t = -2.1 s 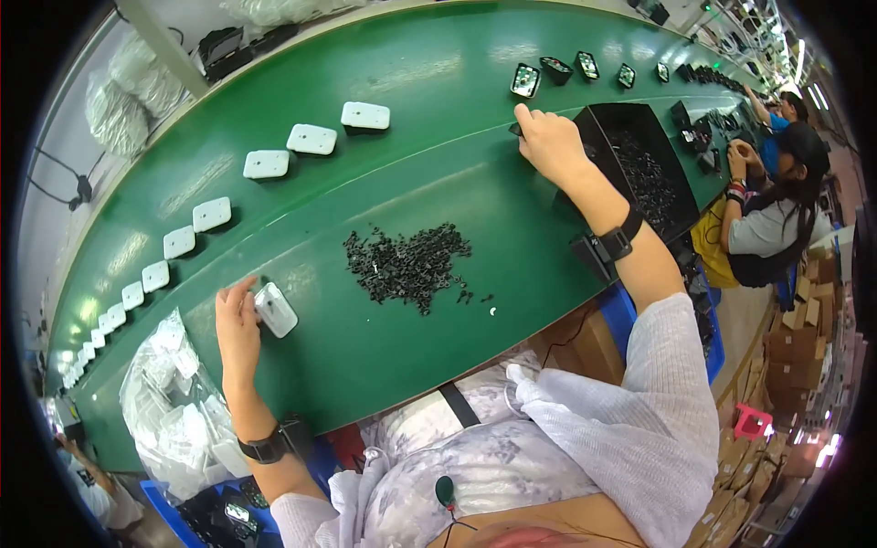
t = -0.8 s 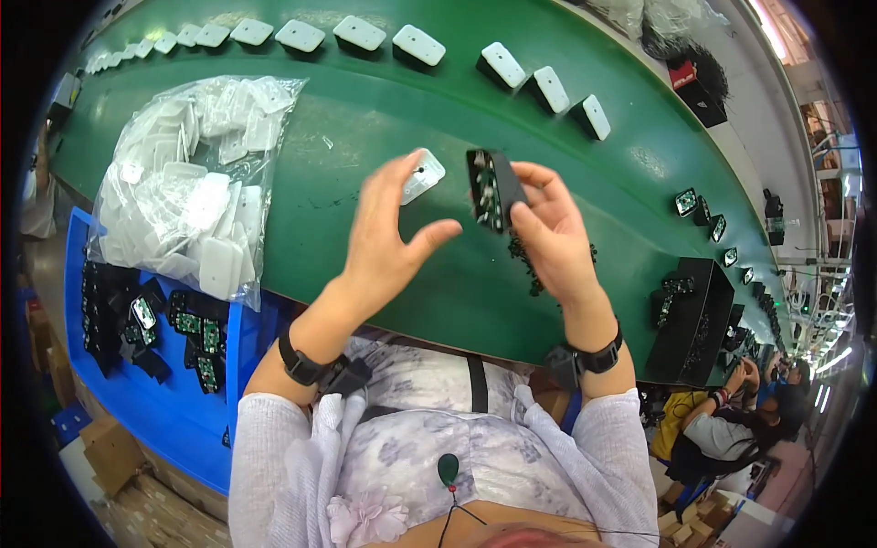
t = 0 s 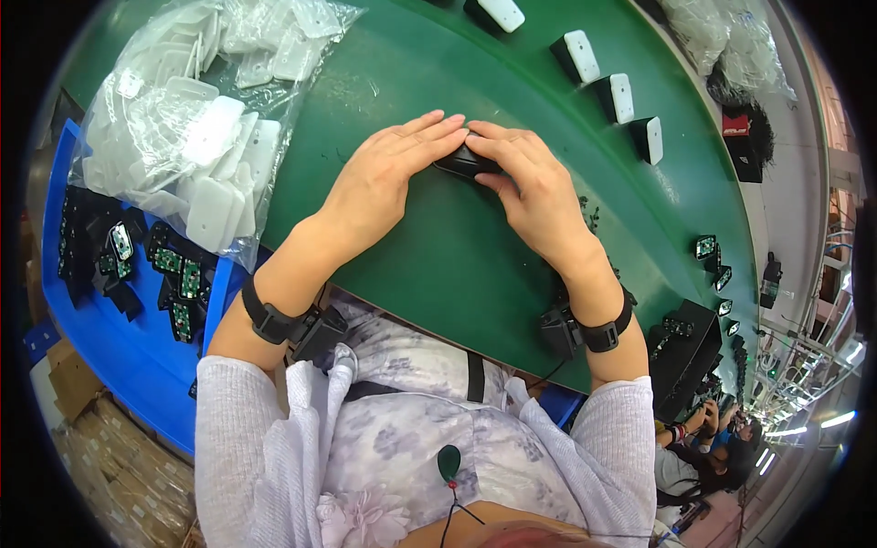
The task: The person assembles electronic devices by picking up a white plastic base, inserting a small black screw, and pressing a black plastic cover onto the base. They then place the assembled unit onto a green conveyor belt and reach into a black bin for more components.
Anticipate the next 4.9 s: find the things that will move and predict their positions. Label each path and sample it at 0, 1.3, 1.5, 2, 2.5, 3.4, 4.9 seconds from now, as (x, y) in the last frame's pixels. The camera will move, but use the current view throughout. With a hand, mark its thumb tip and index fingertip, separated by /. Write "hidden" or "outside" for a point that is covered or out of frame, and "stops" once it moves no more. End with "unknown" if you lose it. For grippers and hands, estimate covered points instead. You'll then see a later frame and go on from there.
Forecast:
white plastic base: hidden (514, 174) (610, 170) (659, 169) (666, 162) (658, 151) (658, 151)
black cover with circuit board: (466, 159) (506, 127) (616, 135) (639, 151) (651, 161) (642, 150) (642, 150)
white plastic base: hidden hidden hidden hidden (161, 74) (577, 181) (590, 204)
left hand: (413, 160)/(462, 132) (460, 183)/(458, 166) (282, 70)/(261, 63) (235, 68)/(219, 59) (171, 61)/(167, 43) (564, 175)/(582, 172) (579, 222)/(584, 211)
right hand: (490, 176)/(476, 140) (528, 172)/(542, 117) (621, 173)/(644, 139) (663, 162)/(667, 148) (664, 165)/(669, 159) (590, 208)/(593, 201) (589, 227)/(595, 230)

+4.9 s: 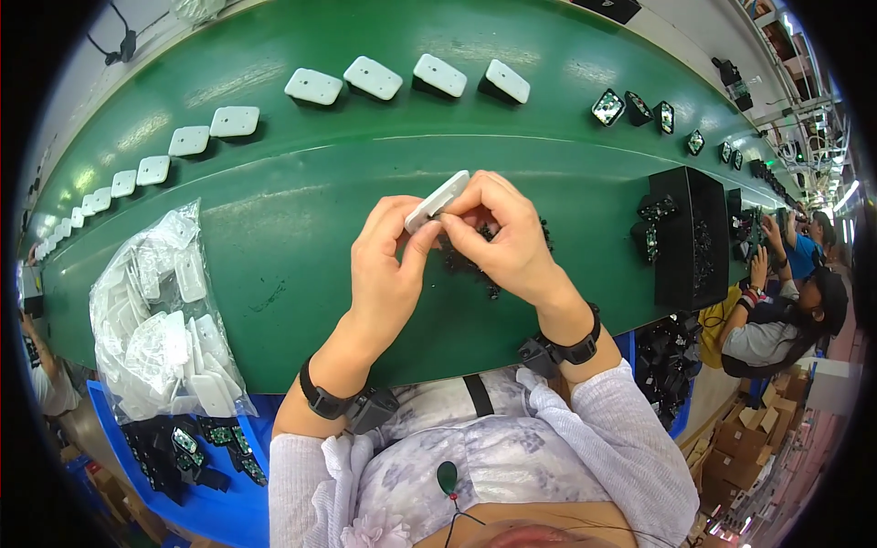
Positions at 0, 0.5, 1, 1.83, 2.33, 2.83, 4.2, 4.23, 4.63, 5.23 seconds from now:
white plastic base: (437, 200) (434, 217) (365, 223) (331, 251) (340, 272) hidden (531, 92) (534, 94) (534, 85) (529, 84)
black cover with circuit board: (607, 107) (607, 107) (607, 107) (583, 164) (344, 250) (354, 255) hidden hidden (524, 96) (516, 93)
small black screw: (434, 216) (396, 216) (361, 217) (332, 250) hidden hidden hidden hidden hidden hidden
left hand: (439, 224)/(438, 210) (417, 228)/(422, 220) (343, 188)/(354, 191) (329, 275)/(320, 231) (305, 285)/(312, 240) (333, 287)/(328, 244) (162, 298)/(148, 295) (163, 297)/(148, 293) (143, 301)/(126, 290) (304, 233)/(293, 202)
right hand: (453, 219)/(460, 217) (448, 217)/(475, 200) (460, 182)/(480, 155) (584, 175)/(593, 153) (365, 259)/(340, 235) (362, 261)/(338, 237) (532, 86)/(529, 74) (524, 88)/(521, 78) (524, 71)/(526, 71) (466, 209)/(467, 198)

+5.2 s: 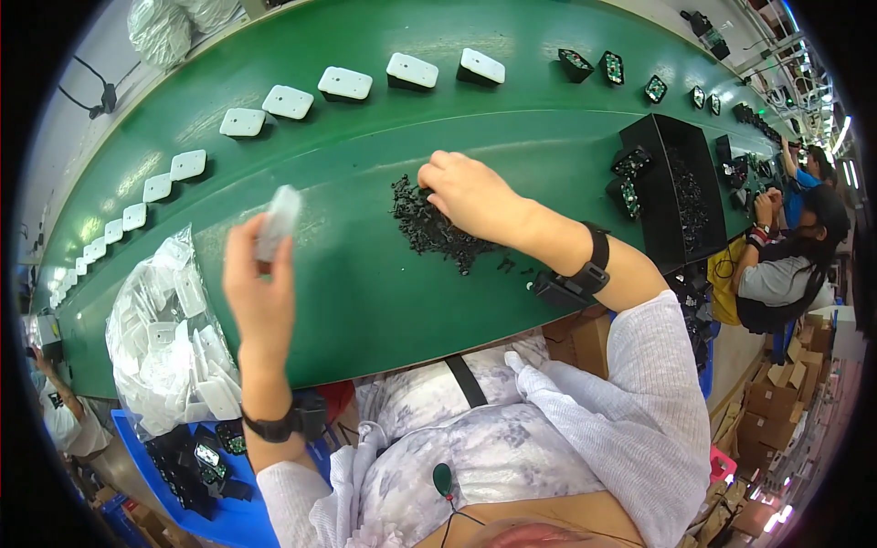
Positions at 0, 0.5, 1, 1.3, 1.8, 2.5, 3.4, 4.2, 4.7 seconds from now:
white plastic base: (278, 223) (365, 195) (355, 193) (355, 192) (367, 190) (352, 198) (375, 182) (387, 211) (329, 209)
black cover with circuit board: (574, 64) (574, 64) (574, 64) (574, 64) (574, 64) (574, 64) (574, 64) (574, 64) (551, 56)
small black screw: hidden hidden hidden hidden (379, 201) hidden (369, 193) (374, 217) (319, 208)
left hand: (279, 238)/(265, 212) (359, 204)/(364, 188) (356, 209)/(357, 190) (355, 206)/(357, 187) (378, 212)/(377, 190) (361, 206)/(363, 205) (371, 208)/(373, 196) (355, 214)/(372, 208) (294, 202)/(302, 191)
right hand: (432, 194)/(431, 183) (441, 184)/(442, 175) (436, 189)/(435, 178) (434, 185)/(434, 180) (387, 189)/(390, 162) (380, 211)/(376, 186) (387, 191)/(393, 192) (389, 222)/(416, 209) (538, 52)/(565, 38)

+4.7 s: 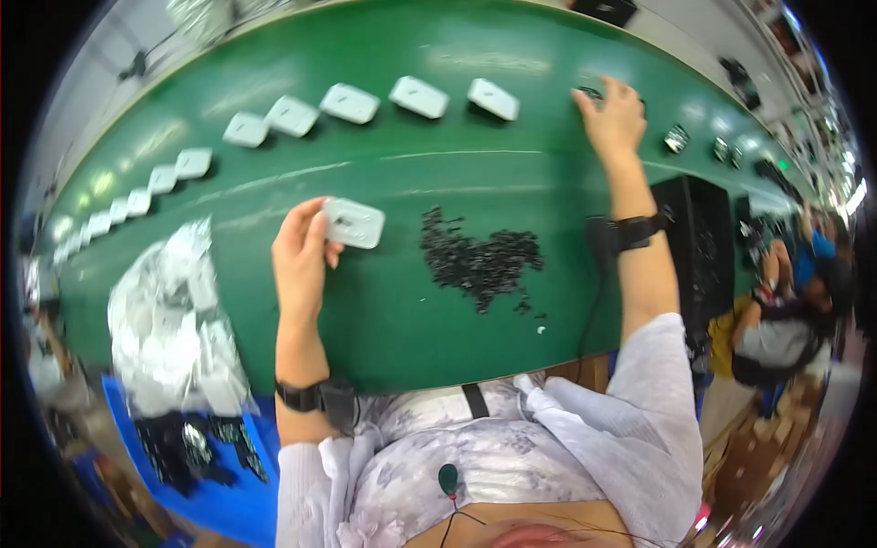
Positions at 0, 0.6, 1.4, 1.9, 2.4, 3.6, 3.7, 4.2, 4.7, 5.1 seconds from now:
white plastic base: (352, 223) (356, 239) (364, 229) (365, 234) (368, 231) (332, 258) stops
black cover with circuit board: (591, 97) (521, 115) (475, 139) (475, 139) (475, 139) (373, 295) (376, 311) (368, 320) (411, 295) (351, 237)
small black screw: (343, 221) (350, 233) (373, 224) hidden hidden (348, 243) (348, 243) (348, 243) hidden hidden
left hand: (319, 212)/(328, 202) (343, 221)/(330, 213) (357, 247)/(337, 204) (353, 254)/(339, 210) (357, 253)/(345, 209) (368, 324)/(362, 255) (374, 342)/(365, 268) (363, 353)/(356, 278) (361, 304)/(352, 246) (320, 263)/(319, 223)
right hand: (579, 91)/(607, 80) (515, 121)/(517, 101) (383, 213)/(372, 205) (384, 224)/(375, 220) (391, 224)/(381, 218) (396, 339)/(374, 283) (397, 355)/(372, 307) (420, 349)/(395, 287) (421, 271)/(394, 257) (374, 235)/(352, 220)

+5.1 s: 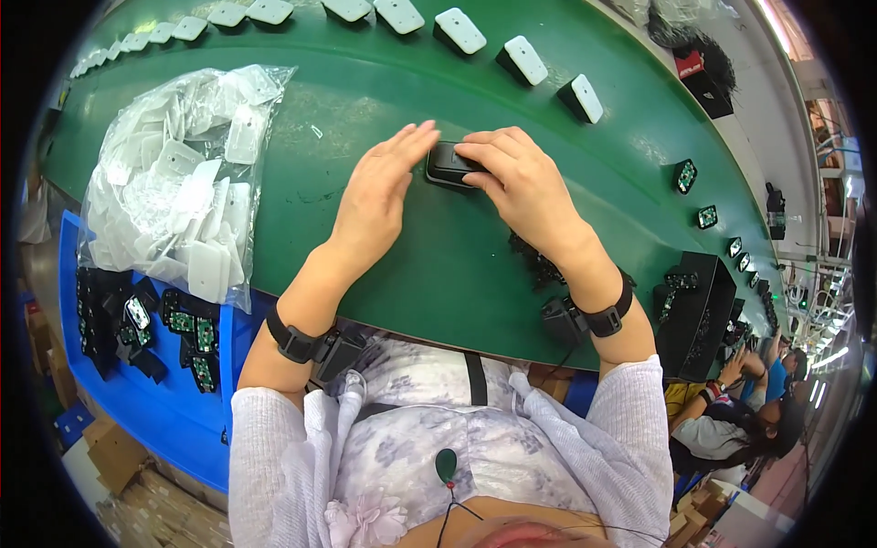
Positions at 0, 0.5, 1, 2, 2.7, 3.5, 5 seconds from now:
white plastic base: (445, 184) (460, 179) (475, 175) (644, 132) (607, 114) stops
black cover with circuit board: (454, 163) (455, 165) (460, 141) (632, 119) (593, 121) stops
white plastic base: hidden hidden hidden hidden (117, 176) (514, 168) (536, 196)
left hand: (403, 173)/(430, 133) (428, 188)/(448, 147) (446, 184)/(451, 180) (165, 165)/(151, 147) (138, 139)/(132, 138) (500, 168)/(510, 157) (517, 199)/(514, 201)
right hand: (476, 174)/(467, 148) (473, 165)/(462, 139) (491, 170)/(483, 132) (642, 136)/(642, 117) (636, 113)/(634, 105) (557, 200)/(558, 189) (543, 199)/(568, 196)

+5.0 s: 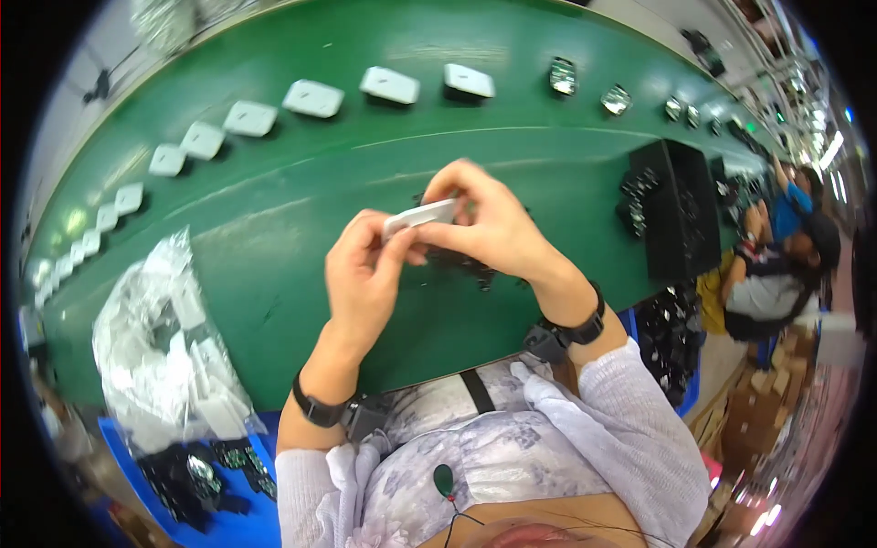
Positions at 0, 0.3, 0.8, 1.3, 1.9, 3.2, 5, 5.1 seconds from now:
white plastic base: (419, 218) (421, 226) (337, 238) (353, 221) (341, 251) (393, 200) (488, 90) (488, 90)
black cover with circuit board: (633, 218) (633, 218) (612, 203) (563, 172) (341, 234) (364, 186) (479, 103) (479, 103)
small black screw: hidden (408, 227) (329, 231) (348, 220) hidden hidden hidden hidden
left hand: (405, 231)/(405, 233) (382, 219)/(395, 199) (317, 223)/(312, 207) (371, 238)/(325, 201) (325, 264)/(304, 211) (377, 235)/(371, 222) (159, 319)/(149, 315) (159, 319)/(151, 314)
right hand: (425, 218)/(450, 197) (431, 236)/(448, 224) (606, 216)/(616, 193) (566, 187)/(571, 154) (379, 232)/(349, 204) (384, 206)/(374, 170) (463, 232)/(465, 219) (463, 232)/(465, 220)

